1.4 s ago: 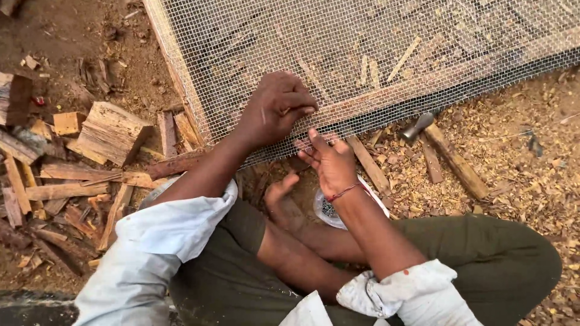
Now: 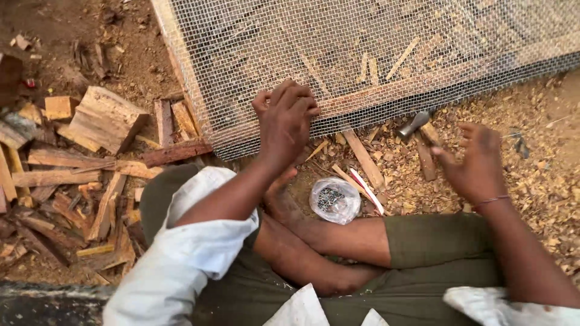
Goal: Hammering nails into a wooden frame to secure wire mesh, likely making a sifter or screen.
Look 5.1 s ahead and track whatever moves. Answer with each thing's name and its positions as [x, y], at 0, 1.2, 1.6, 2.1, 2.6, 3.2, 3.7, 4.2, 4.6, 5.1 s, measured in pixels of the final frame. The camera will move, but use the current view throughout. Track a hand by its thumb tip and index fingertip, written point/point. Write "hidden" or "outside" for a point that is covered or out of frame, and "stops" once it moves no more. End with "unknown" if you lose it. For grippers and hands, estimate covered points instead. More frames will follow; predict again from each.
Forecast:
wire mesh sheet: [353, 54] [356, 57] [363, 66] [352, 62] [354, 55] [355, 66] [355, 68] [355, 61] [337, 58] [337, 58]
left hand: [316, 110]/[311, 114] [314, 88]/[314, 81] [319, 90]/[316, 84] [334, 75]/[331, 58] [350, 64]/[350, 57] [318, 100]/[322, 93] [320, 106]/[314, 103] [315, 107]/[308, 105] [305, 106]/[298, 107] [305, 117]/[301, 95]
right hand: [428, 153]/[456, 130] [320, 155]/[322, 144] [316, 127]/[315, 125] [317, 129]/[318, 136] [319, 132]/[314, 131] [319, 132]/[319, 138] [322, 130]/[320, 135] [324, 137]/[322, 143] [440, 161]/[471, 137] [436, 190]/[459, 180]

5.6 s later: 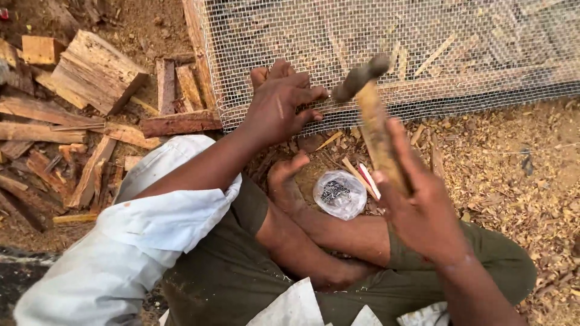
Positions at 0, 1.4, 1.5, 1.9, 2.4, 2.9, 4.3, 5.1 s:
hammer with wooden handle: [376, 122] [543, 136] [379, 117] [417, 89] [377, 116] [389, 120] [495, 183] [509, 145]
wire mesh sheet: [381, 53] [381, 53] [381, 53] [381, 53] [381, 53] [381, 53] [453, 21] [426, 45]
rectangular wooden frame: [372, 47] [372, 47] [372, 47] [372, 47] [372, 47] [372, 47] [442, 11] [418, 41]
left hand: [316, 119]/[323, 98] [324, 110]/[307, 60] [325, 111]/[309, 60] [329, 115]/[314, 62] [322, 113]/[312, 68] [318, 118]/[309, 67] [263, 99]/[222, 111] [373, 108]/[373, 60]
right hand: [379, 174]/[397, 118] [532, 190]/[529, 173] [521, 184]/[523, 157] [397, 153]/[403, 105] [410, 152]/[403, 114] [397, 181]/[398, 121] [472, 171]/[471, 174] [357, 222]/[350, 217]

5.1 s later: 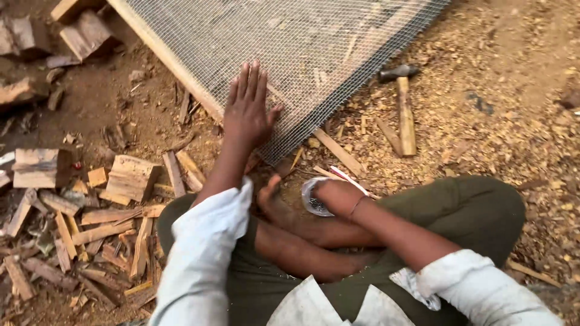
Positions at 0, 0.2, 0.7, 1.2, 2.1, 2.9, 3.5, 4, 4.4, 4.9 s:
left hand: [278, 103]/[263, 71] [277, 102]/[257, 72] [270, 145]/[262, 125] [268, 153]/[262, 131] [268, 144]/[259, 127] [274, 142]/[261, 128] [227, 107]/[219, 83] [243, 102]/[230, 70] [247, 106]/[238, 91] [248, 111]/[243, 108]
right hand: [322, 197]/[317, 195] [322, 202]/[320, 199] [321, 198]/[318, 198] [320, 194]/[316, 194] [245, 112]/[244, 108] [246, 115]/[245, 113] [251, 116]/[251, 114] [245, 114]/[244, 111] [250, 113]/[247, 108] [250, 115]/[246, 111]

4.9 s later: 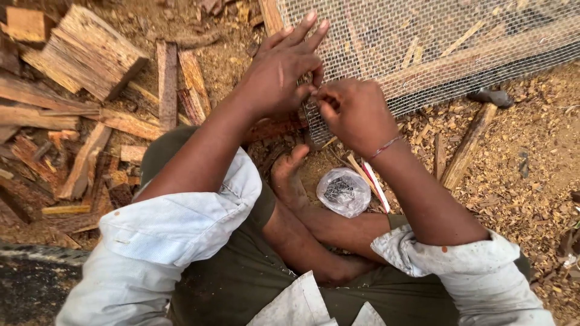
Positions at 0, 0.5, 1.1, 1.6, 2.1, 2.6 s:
hammer with wooden handle: [473, 135] [473, 135] [469, 123] [396, 128] [384, 111] [366, 137]
small metal nail: [313, 95] [315, 101] [324, 100] [327, 99] [324, 104] [325, 105]
left hand: [313, 91]/[311, 86] [313, 105]/[312, 100] [326, 103]/[330, 84] [330, 103]/[339, 74] [327, 107]/[338, 74] [321, 107]/[336, 70]
right hand: [322, 103]/[319, 95] [326, 112]/[320, 101] [452, 132]/[474, 133] [402, 154]/[426, 97] [381, 158]/[401, 85] [369, 172]/[378, 109]

